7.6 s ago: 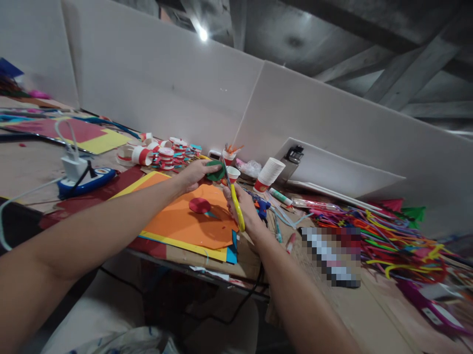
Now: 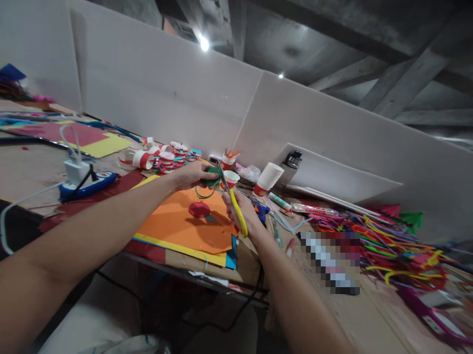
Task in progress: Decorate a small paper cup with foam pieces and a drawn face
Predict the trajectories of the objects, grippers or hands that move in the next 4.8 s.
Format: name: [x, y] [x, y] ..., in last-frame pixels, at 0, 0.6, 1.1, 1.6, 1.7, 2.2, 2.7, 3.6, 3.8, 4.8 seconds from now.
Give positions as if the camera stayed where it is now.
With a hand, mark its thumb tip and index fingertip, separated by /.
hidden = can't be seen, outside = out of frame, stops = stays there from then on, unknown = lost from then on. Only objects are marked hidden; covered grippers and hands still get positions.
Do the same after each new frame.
green foam circle: [213, 176] [212, 176] [211, 178] [231, 188] [230, 187] [234, 186] [235, 188] [231, 187] [231, 188] [216, 173]
scissors with yellow and red handles: [231, 195] [231, 199] [224, 213] stops
left hand: [222, 177]/[221, 177] [218, 177]/[219, 175] [217, 175]/[215, 175] [230, 183]/[224, 188] [228, 181]/[223, 186] [230, 184]/[221, 189] [229, 183]/[223, 191] [230, 183]/[228, 193] [227, 178]/[228, 189] [215, 173]/[215, 171]
right hand: [222, 196]/[227, 203] [221, 198]/[223, 202] [227, 216]/[230, 211] [232, 189]/[232, 196] [233, 187]/[232, 190] [228, 192]/[231, 177] [235, 189]/[236, 189] [233, 190]/[232, 179] [229, 190]/[232, 180] [226, 216]/[230, 205]

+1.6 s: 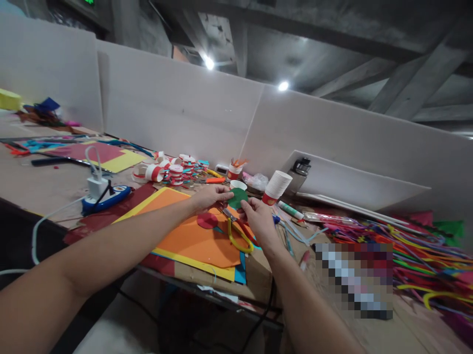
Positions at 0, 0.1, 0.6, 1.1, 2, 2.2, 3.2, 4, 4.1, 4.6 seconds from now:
green foam circle: [238, 199] [237, 197] [240, 196] [242, 199] [238, 198] [238, 199] [223, 184] [233, 185] [235, 188] [239, 197]
scissors with yellow and red handles: [233, 225] [233, 225] [233, 225] [233, 225] [233, 225] [233, 225] [232, 223] [248, 198] [248, 199] [260, 200]
left hand: [236, 194]/[231, 199] [235, 192]/[230, 197] [236, 195]/[228, 200] [236, 194]/[230, 202] [236, 193]/[235, 204] [234, 189]/[235, 199] [222, 184]/[221, 182] [229, 190]/[228, 188] [231, 196]/[232, 195] [233, 195]/[239, 186]
right hand: [239, 200]/[239, 207] [240, 198]/[238, 201] [234, 203]/[238, 187] [242, 200]/[243, 199] [239, 201]/[238, 189] [236, 201]/[239, 191] [234, 227]/[238, 215] [239, 203]/[238, 196] [241, 199]/[242, 195] [246, 200]/[254, 194]

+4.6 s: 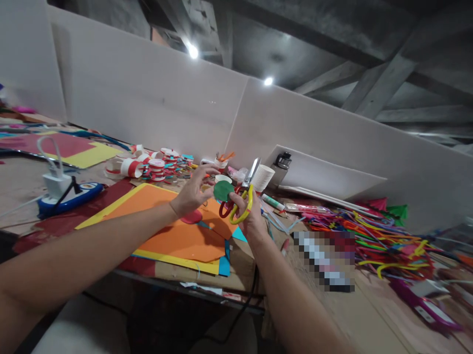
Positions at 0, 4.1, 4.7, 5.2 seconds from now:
green foam circle: [223, 191] [205, 178] stops
scissors with yellow and red handles: [244, 193] [225, 200] [225, 200] hidden
left hand: [217, 189]/[222, 179] [215, 177]/[213, 176] stops
right hand: [230, 193]/[238, 187] [216, 199]/[218, 203] [216, 200]/[216, 201] unknown

